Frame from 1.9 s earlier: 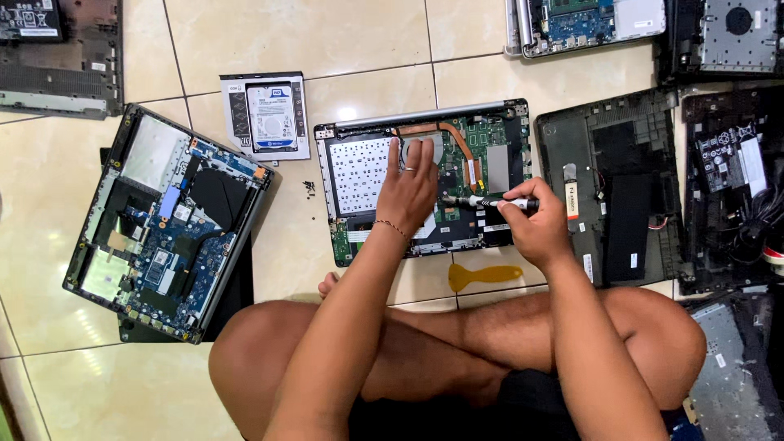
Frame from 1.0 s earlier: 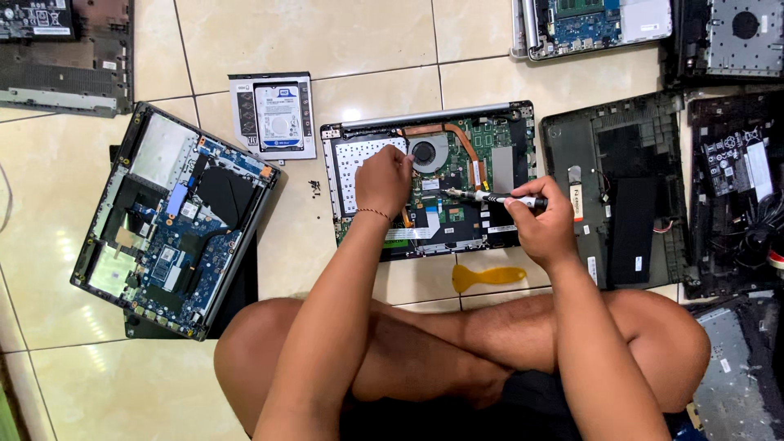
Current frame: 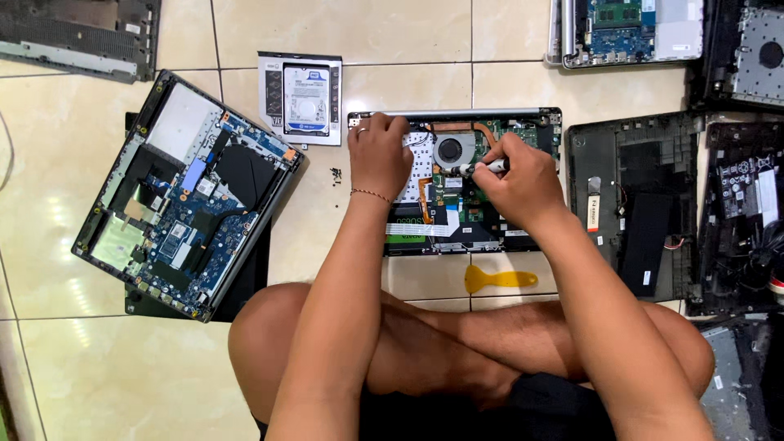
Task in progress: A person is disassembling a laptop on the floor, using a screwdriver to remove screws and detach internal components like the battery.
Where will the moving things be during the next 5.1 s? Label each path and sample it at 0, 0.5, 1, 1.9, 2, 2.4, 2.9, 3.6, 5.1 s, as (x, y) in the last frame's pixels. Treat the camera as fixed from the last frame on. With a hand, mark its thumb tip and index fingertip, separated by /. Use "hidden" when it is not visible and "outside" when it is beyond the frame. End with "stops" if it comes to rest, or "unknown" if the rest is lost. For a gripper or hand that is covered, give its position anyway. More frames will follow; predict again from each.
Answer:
black and silver screwdriver: (485, 168) (489, 166) hidden hidden hidden hidden hidden hidden (466, 123)
left hand: (398, 150)/(402, 133) (418, 158)/(421, 155) (426, 163)/(419, 156) (417, 154)/(414, 154) (422, 155)/(413, 157) (422, 152)/(413, 156) (418, 153)/(419, 148) (428, 170)/(431, 167) (424, 159)/(427, 155)
right hand: (482, 166)/(489, 164) (481, 165)/(489, 161) (459, 164)/(467, 160) (450, 156)/(448, 142) (455, 171)/(446, 143) (458, 160)/(452, 143) (454, 161)/(445, 138) (460, 164)/(461, 155) (463, 118)/(467, 118)

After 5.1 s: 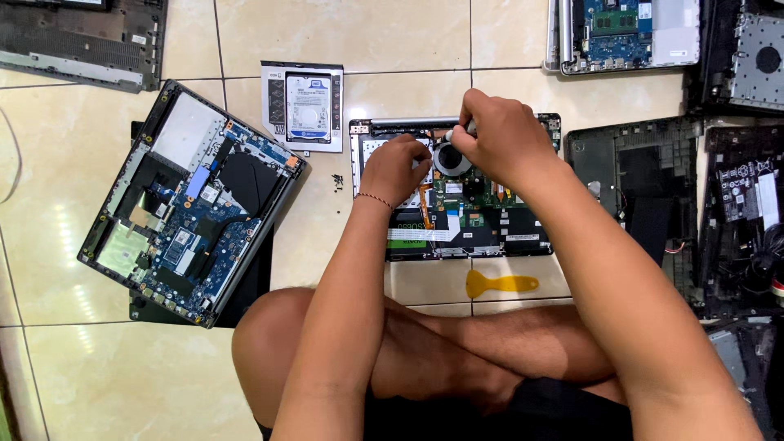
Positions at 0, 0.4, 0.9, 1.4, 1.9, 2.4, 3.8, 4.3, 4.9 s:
black and silver screwdriver: (468, 129) (448, 144) hidden hidden hidden hidden (464, 124) stops
right hand: (465, 124)/(468, 124) (452, 146)/(449, 146) (442, 132)/(437, 135) (440, 132)/(441, 114) (446, 134)/(442, 110) (447, 132)/(445, 108) (465, 116)/(470, 120) (467, 121)/(472, 118) (474, 114)/(478, 118)

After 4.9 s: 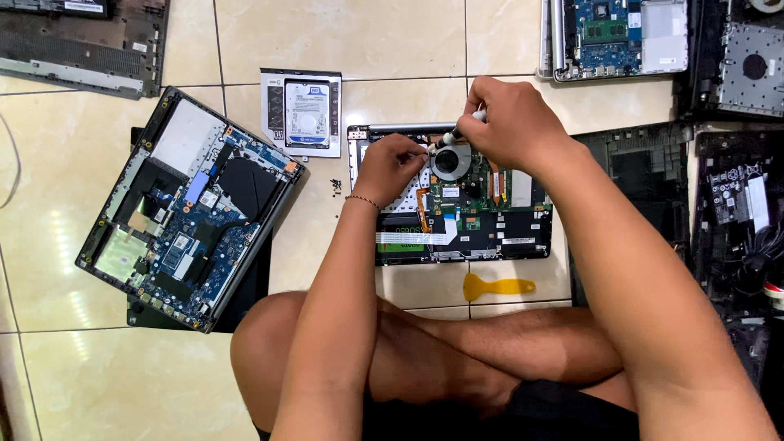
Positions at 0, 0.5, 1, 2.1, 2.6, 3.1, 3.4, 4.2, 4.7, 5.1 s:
black and silver screwdriver: (463, 127) (514, 133) (514, 134) hidden hidden hidden hidden (493, 140) (499, 144) (507, 148)
left hand: (425, 159)/(426, 155) (371, 148)/(372, 152) (341, 171)/(340, 174) (333, 213)/(315, 209) (348, 199)/(341, 195) (428, 230)/(424, 200) (419, 222)/(418, 196) (419, 222)/(415, 193) (436, 180)/(439, 168) (436, 180)/(438, 173)
right hand: (469, 121)/(473, 125) (520, 131)/(531, 127) (516, 131)/(525, 129) (496, 137)/(501, 132) (486, 137)/(491, 122) (500, 131)/(496, 106) (504, 129)/(499, 114) (507, 133)/(507, 129) (514, 133)/(523, 130) (519, 138)/(522, 137)

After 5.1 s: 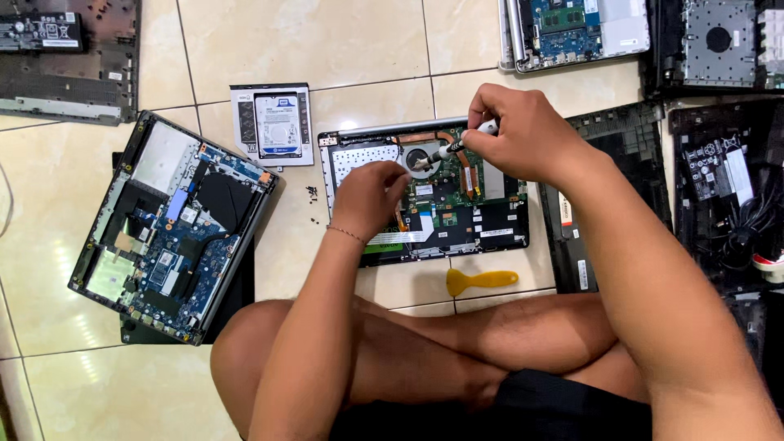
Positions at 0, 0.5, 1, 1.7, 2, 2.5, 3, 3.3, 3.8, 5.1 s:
black and silver screwdriver: (463, 142) (556, 115) (494, 128) (483, 124) (487, 126) (550, 77) (561, 102) (616, 171) (533, 179) (480, 212)
left hand: (404, 179)/(406, 173) (320, 215)/(313, 223) (323, 218)/(313, 225) (448, 215)/(447, 166) (445, 215)/(449, 167) (445, 215)/(448, 167) (446, 216)/(450, 165) (448, 226)/(447, 179) (397, 249)/(379, 218) (436, 221)/(423, 228)
right hand: (473, 132)/(477, 131) (551, 141)/(547, 121) (498, 133)/(500, 124) (490, 140)/(498, 130) (488, 136)/(493, 128) (533, 90)/(527, 96) (545, 117)/(543, 113) (596, 190)/(604, 169) (525, 198)/(545, 198) (467, 221)/(468, 213)

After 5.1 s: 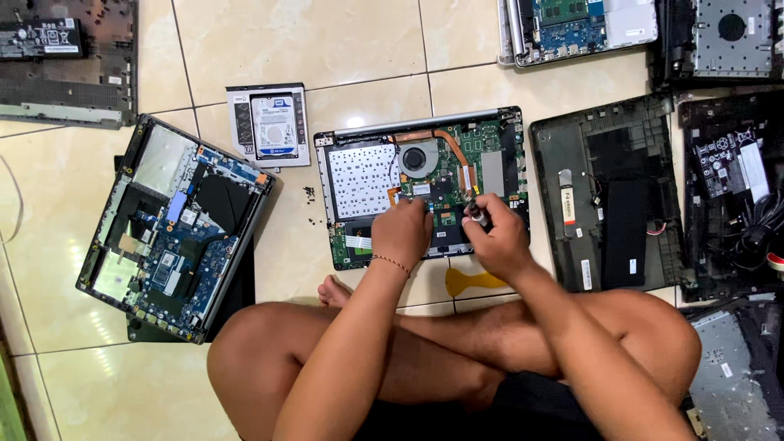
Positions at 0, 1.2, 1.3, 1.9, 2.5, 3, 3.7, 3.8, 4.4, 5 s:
black and silver screwdriver: (475, 211) (481, 204) (480, 205) (481, 209) (484, 200) (486, 201) (428, 207) (426, 208) (418, 212) (454, 206)
left hand: (431, 220)/(419, 227) (429, 203)/(428, 202) (431, 203)/(428, 201) (431, 202)/(429, 202) (432, 204)/(430, 208) (412, 208)/(414, 207) (429, 250)/(427, 218) (429, 250)/(428, 219) (428, 252)/(425, 225) (436, 256)/(423, 219)
right hand: (462, 220)/(464, 211) (470, 210)/(472, 203) (470, 211)/(474, 204) (468, 212)/(474, 206) (472, 204)/(480, 199) (470, 205)/(474, 202) (434, 208)/(441, 201) (428, 211)/(441, 204) (429, 202)/(432, 203) (443, 206)/(451, 201)

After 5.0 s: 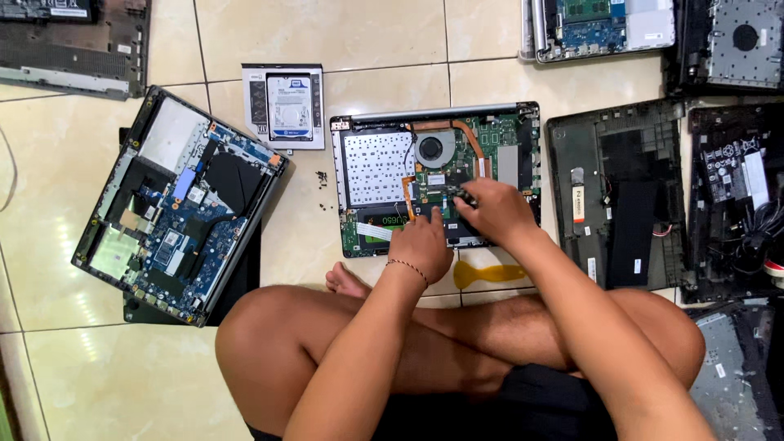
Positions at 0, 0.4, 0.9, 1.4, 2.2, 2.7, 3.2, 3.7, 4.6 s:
black and silver screwdriver: (468, 198) (439, 200) (436, 205) (477, 180) (469, 211) (470, 215) (512, 234) (491, 235) (524, 216)
white ribbon cable with blue tip: (382, 233) (382, 233) (383, 234) (383, 233) (380, 232) (379, 232) (436, 218) stops
left hand: (447, 247)/(435, 210) (447, 245)/(438, 209) (441, 236)/(438, 215) (449, 244)/(437, 208) (447, 242)/(442, 209) (444, 242)/(442, 211) (429, 206)/(413, 189) (425, 206)/(413, 192) (426, 195)/(418, 195)
right hand: (457, 198)/(465, 193) (444, 198)/(451, 191) (447, 196)/(451, 194) (454, 190)/(462, 191) (449, 217)/(449, 207) (452, 220)/(451, 209) (505, 214)/(497, 200) (485, 214)/(482, 199) (507, 206)/(516, 188)

